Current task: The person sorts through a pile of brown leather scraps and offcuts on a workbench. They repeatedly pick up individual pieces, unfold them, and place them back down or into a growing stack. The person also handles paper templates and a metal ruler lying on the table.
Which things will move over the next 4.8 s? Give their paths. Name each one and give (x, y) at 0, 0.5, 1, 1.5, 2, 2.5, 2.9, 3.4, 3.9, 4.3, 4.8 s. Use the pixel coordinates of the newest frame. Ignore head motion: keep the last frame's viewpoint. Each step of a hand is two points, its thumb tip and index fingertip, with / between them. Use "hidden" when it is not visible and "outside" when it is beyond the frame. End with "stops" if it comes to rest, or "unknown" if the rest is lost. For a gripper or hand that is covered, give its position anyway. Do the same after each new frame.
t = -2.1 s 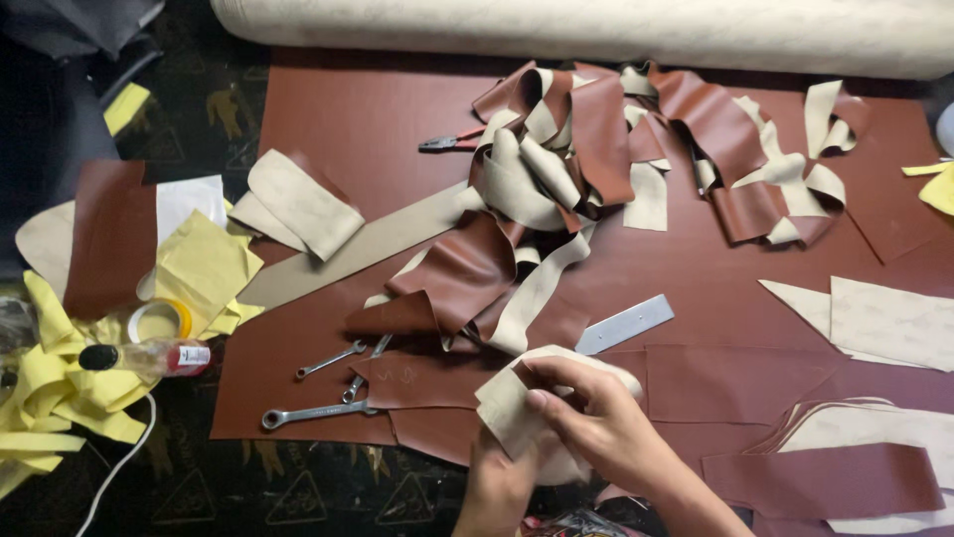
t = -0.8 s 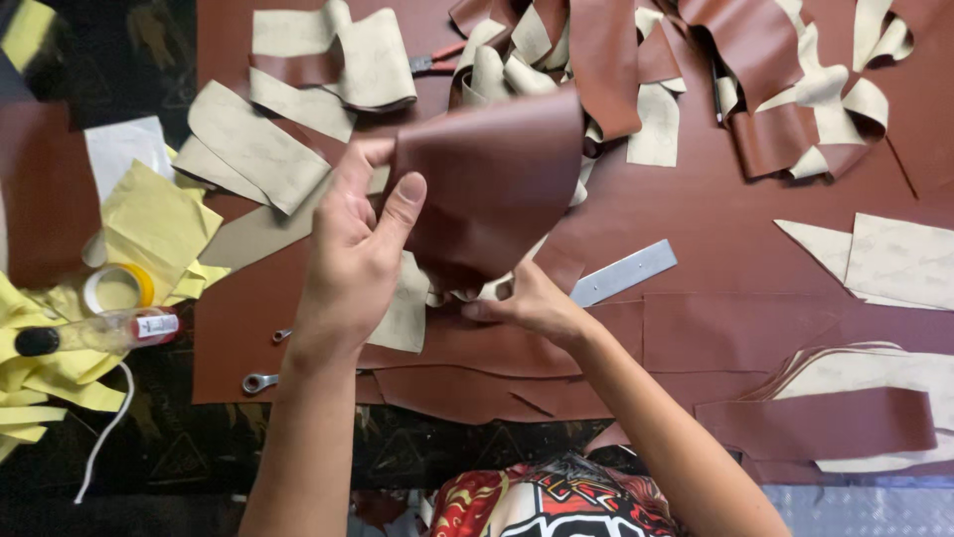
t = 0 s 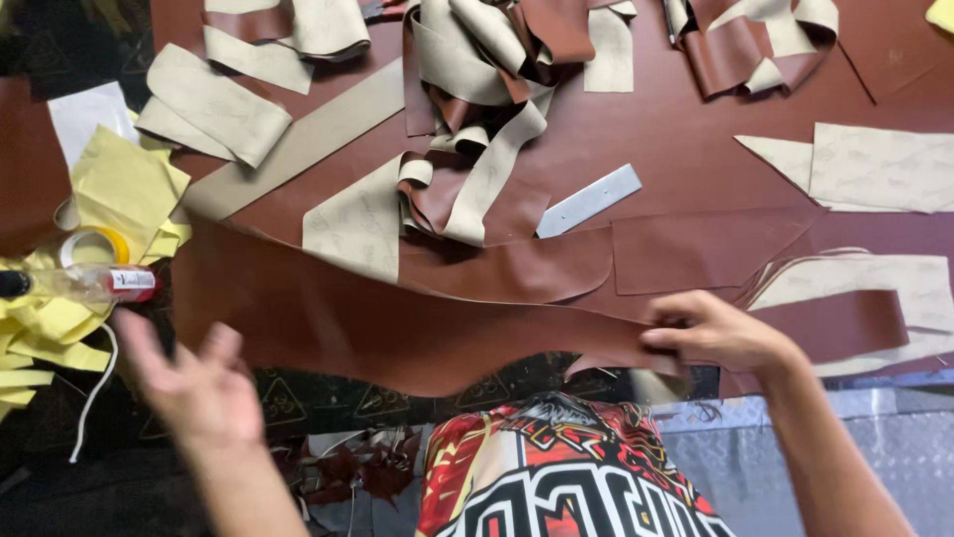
wide tapered brown leather panel: (395, 325) (461, 364) stops
curved leather piece with flared end: (495, 167) (495, 167) (437, 243) (523, 265) (617, 295) (622, 293) (724, 307) (703, 303) (725, 247) (717, 238) (679, 174)
left hand: (233, 343)/(134, 313) (305, 366)/(271, 343) (443, 314)/(387, 259) (499, 265)/(441, 206) (621, 310)/(606, 235) (579, 294)/(581, 233) (625, 225)/(603, 140) (631, 317)/(632, 251) (570, 289)/(569, 220) (523, 212)/(518, 198) (538, 115)/(534, 94)
right hand: (648, 339)/(648, 341) (557, 268)/(562, 243) (434, 284)/(435, 272) (567, 395)/(547, 327) (586, 392)/(622, 303) (584, 363)/(601, 252) (754, 318)/(784, 240) (732, 347)/(721, 274) (788, 248)/(781, 226) (848, 210)/(829, 213) (751, 188)/(741, 194)

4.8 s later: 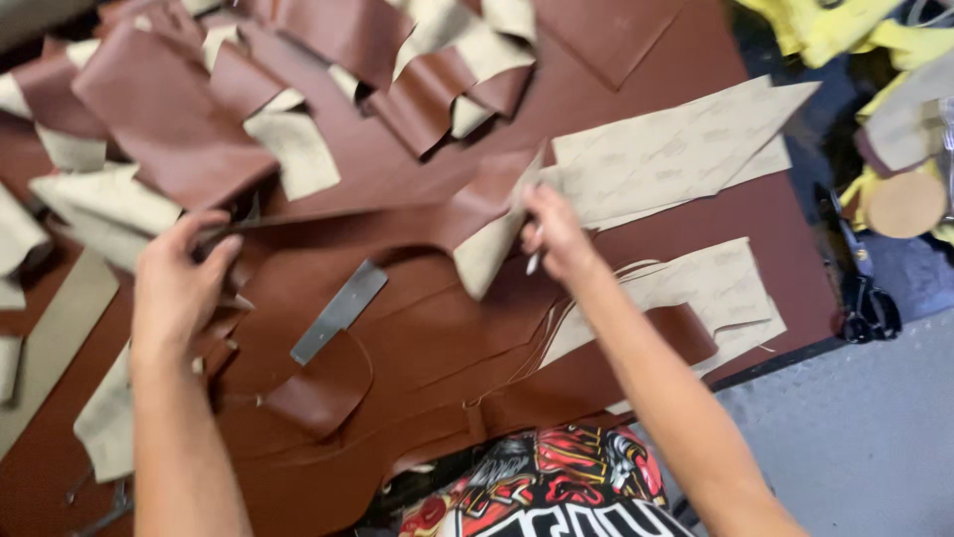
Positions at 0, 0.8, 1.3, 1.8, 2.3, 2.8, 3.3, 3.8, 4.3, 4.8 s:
curved leather piece with flared end: (425, 227) (429, 197) stops
long narrow brown leather strip: (182, 359) (182, 359) (142, 373) (213, 510) (233, 521) (229, 514) (287, 499) (297, 482) (315, 488) (305, 498)
left hand: (236, 248)/(224, 225) (217, 479)/(190, 472) (186, 379)/(187, 387) (167, 514)/(160, 476) outside/(54, 518) outside outside outside outside outside
right hand: (527, 189)/(522, 197) (487, 304)/(482, 293) (400, 378)/(397, 359) (343, 504)/(344, 479) (486, 411)/(500, 400) (504, 351)/(504, 337) (494, 396)/(487, 371) (491, 386)/(489, 353) (520, 384)/(529, 372) (526, 360)/(522, 337)

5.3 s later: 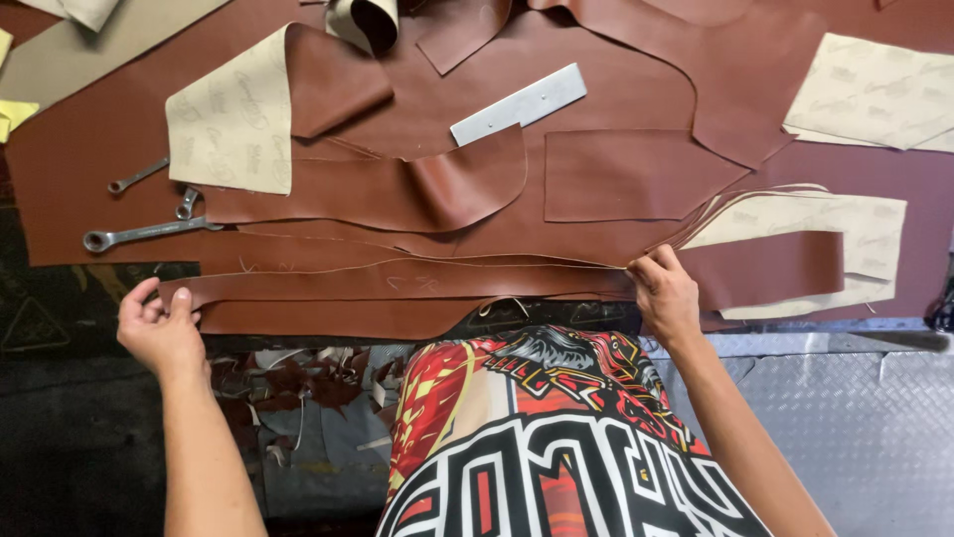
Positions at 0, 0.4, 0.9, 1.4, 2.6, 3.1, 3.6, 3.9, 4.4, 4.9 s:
long narrow brown leather strip: (410, 279) (434, 268) (431, 277) (366, 298) (366, 298) (366, 298) (366, 298) hidden hidden hidden
wide tapered brown leather panel: (268, 107) (268, 107) (268, 107) (260, 106) (246, 206) (352, 280) (395, 273) (423, 280) (435, 297) (435, 297)
left hand: (185, 291)/(157, 279) (218, 276)/(191, 264) (227, 247)/(205, 232) (257, 159)/(245, 147) (57, 169)/(51, 134) (189, 260)/(170, 246) (218, 278)/(205, 278) (247, 293)/(208, 276) (279, 233)/(253, 209) outside
right hand: (630, 270)/(632, 266) (662, 262)/(666, 251) (662, 259)/(666, 250) (572, 250)/(570, 240) (527, 237)/(529, 241) (642, 295)/(648, 296) (646, 274)/(654, 263) (673, 267)/(682, 246) (578, 261)/(577, 250) (589, 252)/(589, 240)

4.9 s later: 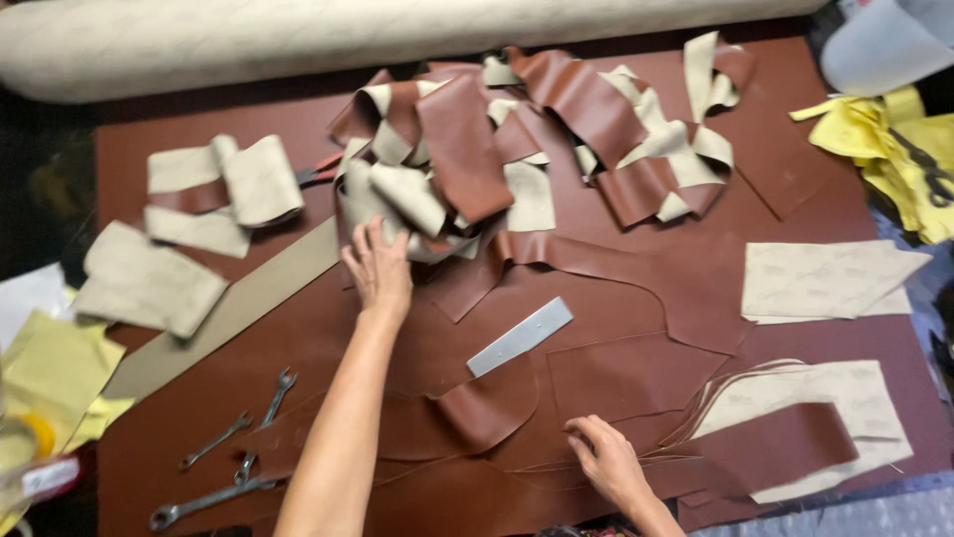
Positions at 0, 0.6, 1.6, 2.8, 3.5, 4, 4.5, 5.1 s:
long narrow brown leather strip: (373, 216) (426, 355) (378, 393) (412, 372) stops
brown leather panel with rounded end: hidden hidden hidden (382, 378) (402, 413) (325, 454) (363, 462) (331, 463)
left hand: (404, 263)/(404, 232) (378, 381)/(427, 365) (159, 388)/(203, 368) (321, 349)/(339, 323) (349, 419)/(400, 403) (151, 461)/(178, 410) (237, 497)/(197, 454) (204, 501)/(157, 460)
right hand: (571, 438)/(569, 426) (495, 478)/(467, 422) (582, 387)/(582, 381) (501, 387)/(488, 360) (465, 493)/(440, 442) (503, 467)/(487, 446) (537, 409)/(533, 408) (521, 414)/(510, 401)

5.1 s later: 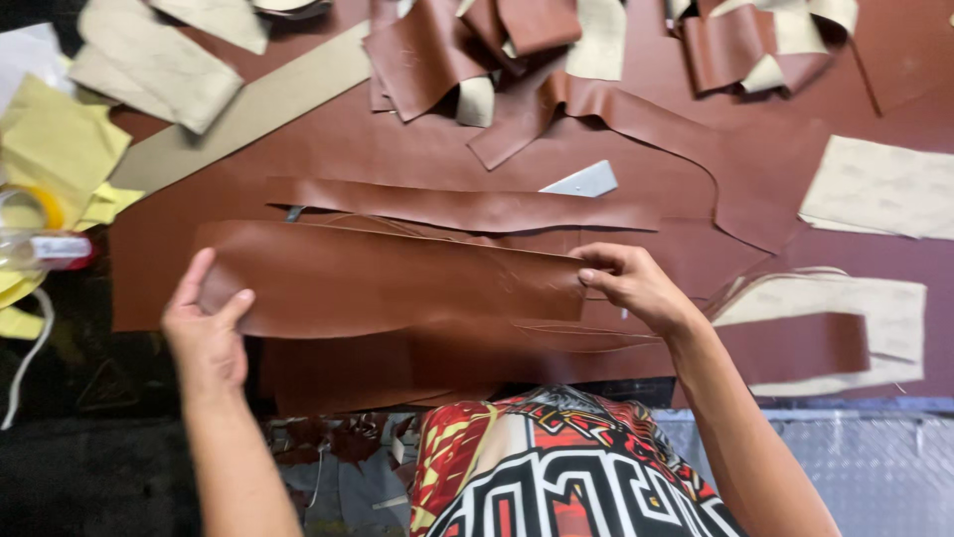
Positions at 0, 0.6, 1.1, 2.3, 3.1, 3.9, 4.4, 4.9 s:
curved leather piece with flared end: (713, 149) (713, 149) (713, 149) (713, 149) (713, 149) (713, 149) (713, 149) (600, 133)
brown leather panel with rounded end: (388, 280) (355, 277) (367, 257) stops
pointed brown leather panel: (417, 60) (417, 60) (417, 60) outside (401, 252) (590, 319) (706, 293) (742, 323)
left hand: (255, 299)/(209, 252) (220, 284)/(170, 239) (303, 251)/(293, 223) outside (217, 228)/(189, 182) (505, 314)/(506, 284) (624, 214)/(636, 178) (602, 103)/(592, 93)
right hand: (582, 278)/(570, 265) (579, 290)/(564, 273) (589, 280)/(586, 268) (551, 243)/(554, 202) (576, 300)/(571, 305) (738, 337)/(734, 333) (783, 368)/(767, 357) (756, 392)/(728, 382)

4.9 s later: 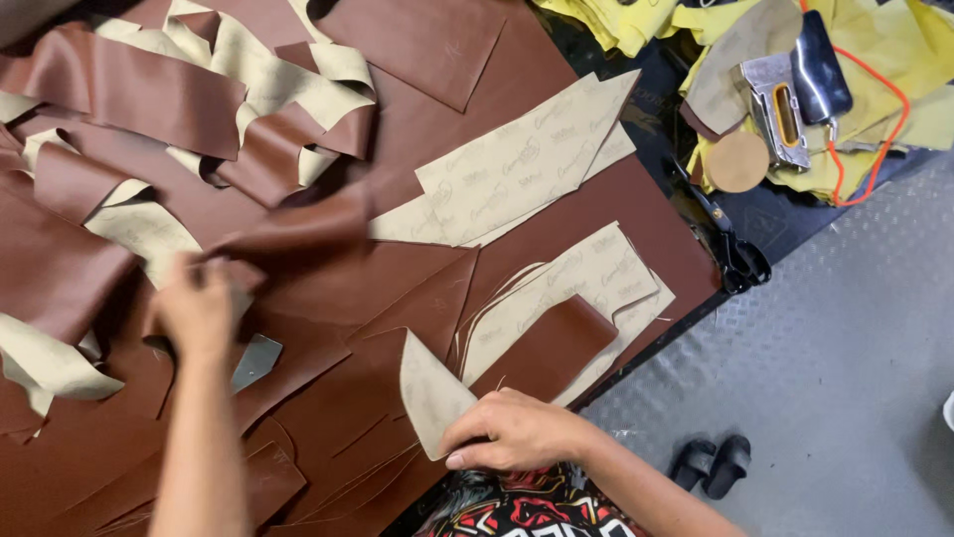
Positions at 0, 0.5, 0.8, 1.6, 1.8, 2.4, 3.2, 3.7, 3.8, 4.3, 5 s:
curved leather piece with flared end: (291, 246) (224, 257) (224, 257) (224, 257) (224, 257) (249, 236) (400, 232) (431, 245) (357, 331) (234, 460) (321, 324)
pointed brown leather panel: (425, 391) (411, 423) (453, 400) (386, 341) (385, 349) (456, 229) (456, 229) (456, 229) (456, 229) (456, 229) hidden
left hand: (218, 265)/(203, 264) (374, 473)/(421, 438) (357, 473)/(353, 460) (320, 399)/(277, 386) (265, 403)/(219, 393) (258, 281)/(197, 265) (319, 416)/(240, 380) outside outside outside outside
right hand: (451, 468)/(444, 459) (452, 487)/(440, 479) (525, 329)/(523, 319) (450, 281)/(439, 256) (447, 279)/(428, 244) (433, 310)/(421, 286) (368, 333)/(353, 315) (431, 391)/(404, 365) (428, 408)/(400, 382) outside (216, 478)/(214, 463)

